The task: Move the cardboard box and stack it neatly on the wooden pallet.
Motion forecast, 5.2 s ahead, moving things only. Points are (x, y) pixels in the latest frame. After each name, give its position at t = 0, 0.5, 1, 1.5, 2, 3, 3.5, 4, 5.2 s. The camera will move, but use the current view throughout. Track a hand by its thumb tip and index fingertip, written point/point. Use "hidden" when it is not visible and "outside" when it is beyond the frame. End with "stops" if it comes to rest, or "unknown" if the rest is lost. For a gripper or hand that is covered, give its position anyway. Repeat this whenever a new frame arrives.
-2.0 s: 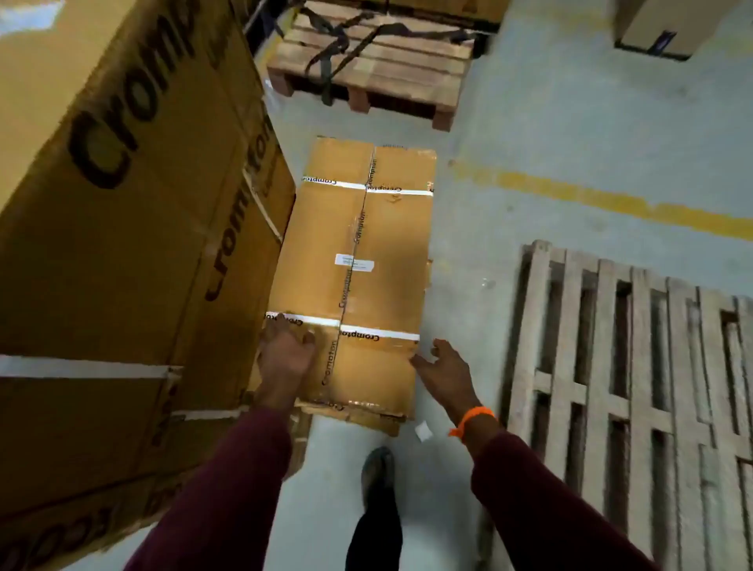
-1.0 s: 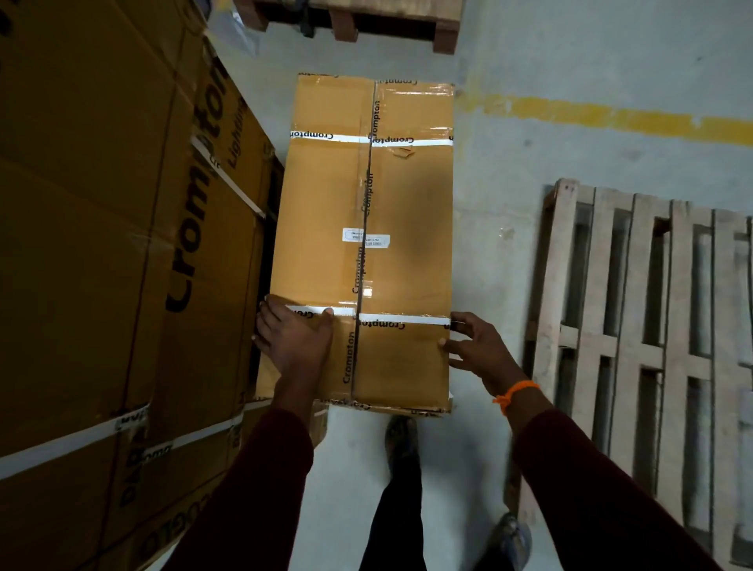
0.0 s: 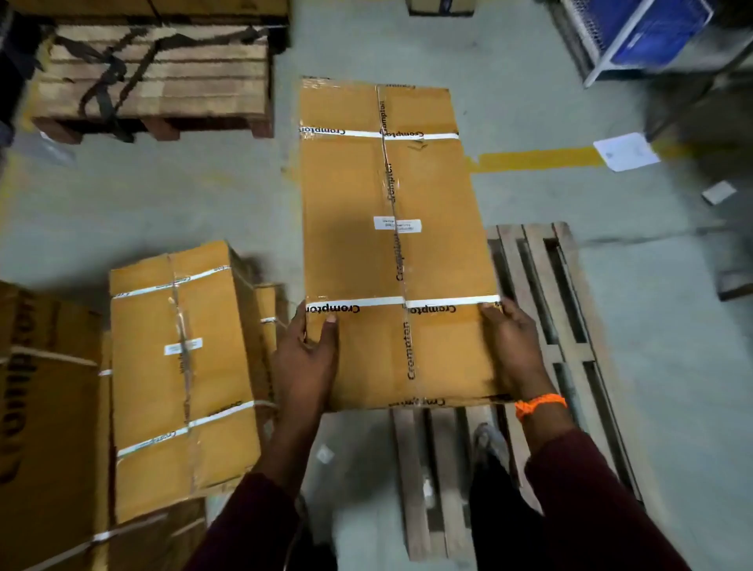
strapped Crompton cardboard box: (397, 239) (442, 250) (423, 269) (417, 267) (415, 268) (400, 268) stops
strapped Crompton cardboard box: (188, 371) (188, 371) (188, 371) (188, 371) (188, 371) (201, 352) (214, 342) (255, 332) (565, 250)
left hand: (331, 312)/(312, 296) (404, 292)/(402, 292) (388, 308)/(386, 306) (383, 308)/(383, 306) (383, 312)/(379, 308) (165, 439)/(149, 437) (160, 442)/(115, 455) (183, 426)/(177, 427) (542, 293)/(537, 276)
right hand: (483, 305)/(476, 297) (501, 287)/(496, 280) (476, 312)/(472, 301) (477, 312)/(469, 300) (471, 311)/(470, 299) (241, 417)/(248, 407) (239, 421)/(251, 404) (305, 375)/(300, 368) (640, 289)/(632, 278)

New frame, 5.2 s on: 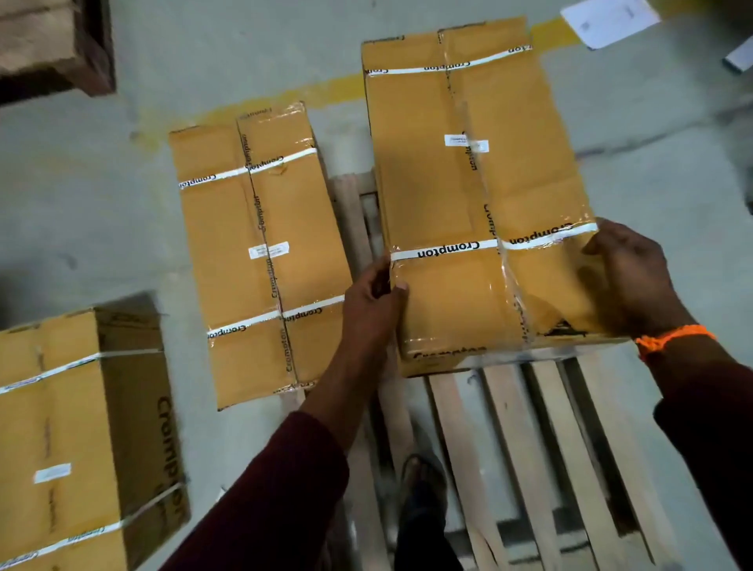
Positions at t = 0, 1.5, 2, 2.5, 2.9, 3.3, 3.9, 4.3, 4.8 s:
strapped Crompton cardboard box: (482, 188) (406, 219) (410, 215) (422, 222) (418, 217) (415, 216) (414, 222) stops
strapped Crompton cardboard box: (77, 447) (77, 447) (77, 447) (77, 447) (77, 447) (77, 447) (77, 447) (77, 447) (93, 433)
left hand: (403, 286)/(396, 254) (371, 312)/(344, 281) (277, 327)/(207, 328) (277, 345)/(222, 318) (280, 352)/(225, 327) (276, 360)/(225, 325) (287, 389)/(263, 343) (188, 450)/(169, 421) (14, 548)/outside
right hand: (589, 250)/(573, 230) (480, 289)/(486, 253) (449, 309)/(502, 280) (454, 327)/(508, 298) (466, 326)/(502, 288) (485, 325)/(496, 284) (369, 345)/(377, 314) (189, 481)/(197, 458) (89, 551)/(115, 514)

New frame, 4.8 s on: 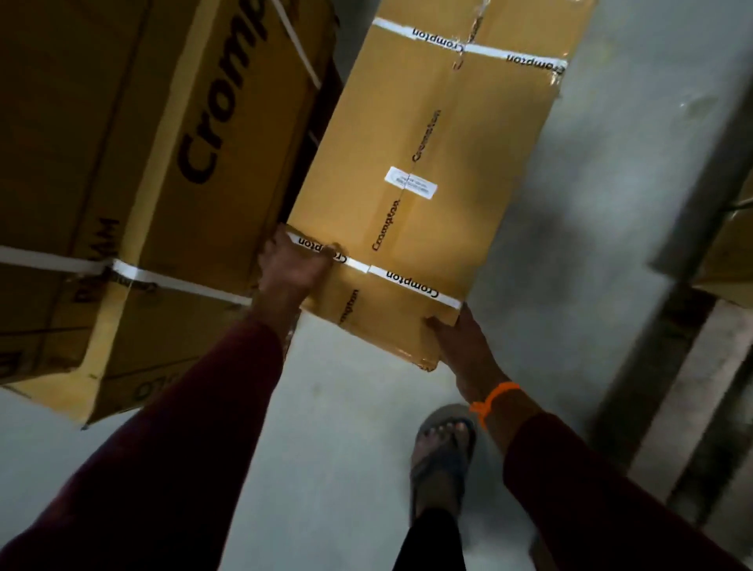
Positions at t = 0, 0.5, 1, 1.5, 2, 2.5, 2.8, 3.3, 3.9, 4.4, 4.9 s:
strapped Crompton cardboard box: (418, 177) (529, 88) hidden hidden hidden outside outside outside outside outside outside
left hand: (339, 237)/(287, 231) (445, 122)/(374, 139) unknown
right hand: (421, 310)/(439, 289) outside/(732, 165) unknown

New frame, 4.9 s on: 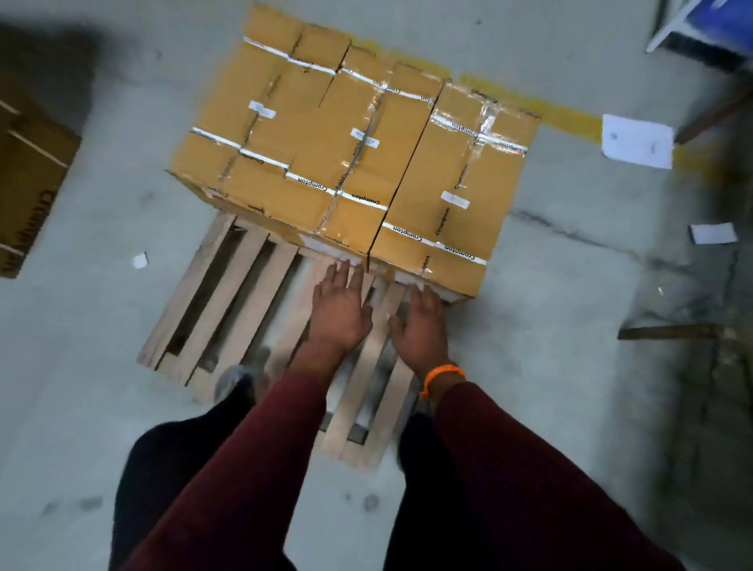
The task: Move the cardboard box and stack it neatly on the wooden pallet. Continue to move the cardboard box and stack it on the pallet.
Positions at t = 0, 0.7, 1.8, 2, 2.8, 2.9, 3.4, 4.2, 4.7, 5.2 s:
cardboard box with pink tape and broken strap: hidden hidden outside outside outside outside outside outside (132, 334) (172, 304)
left hand: (369, 303)/(355, 262) outside outside outside unknown
right hand: (390, 314)/(414, 289) outside outside outside outside unknown

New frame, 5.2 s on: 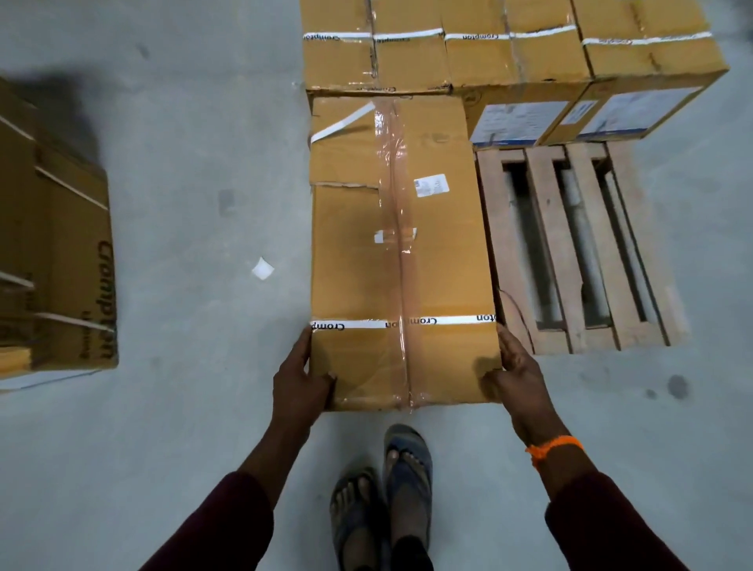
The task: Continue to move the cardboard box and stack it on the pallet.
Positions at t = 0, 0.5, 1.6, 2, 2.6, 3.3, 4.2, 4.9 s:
left hand: (329, 377)/(311, 324) (343, 359)/(311, 318) unknown

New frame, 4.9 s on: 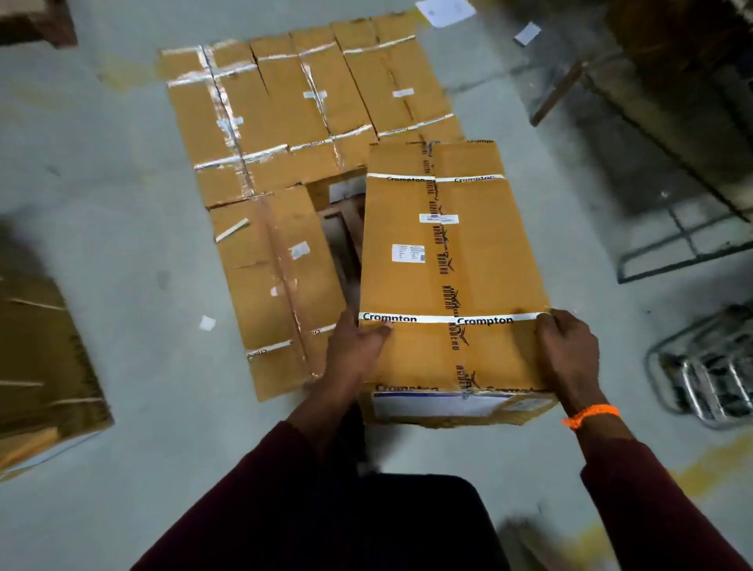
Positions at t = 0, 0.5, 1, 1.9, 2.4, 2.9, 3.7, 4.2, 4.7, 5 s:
Crompton cardboard box with barcode tape: (447, 271) (419, 269) (390, 264) (379, 262) (379, 256) (379, 253) (379, 253) (379, 253) hidden hidden
left hand: (389, 319)/(373, 307) (404, 316)/(387, 318) (380, 314)/(364, 318) (376, 324)/(350, 320) (386, 331)/(357, 320) (428, 390)/(405, 375) outside outside outside outside
right hand: (548, 314)/(538, 316) (492, 286)/(488, 283) (455, 287)/(453, 281) (427, 293)/(439, 275) (425, 297)/(432, 275) (451, 377)/(445, 359) outside outside outside outside

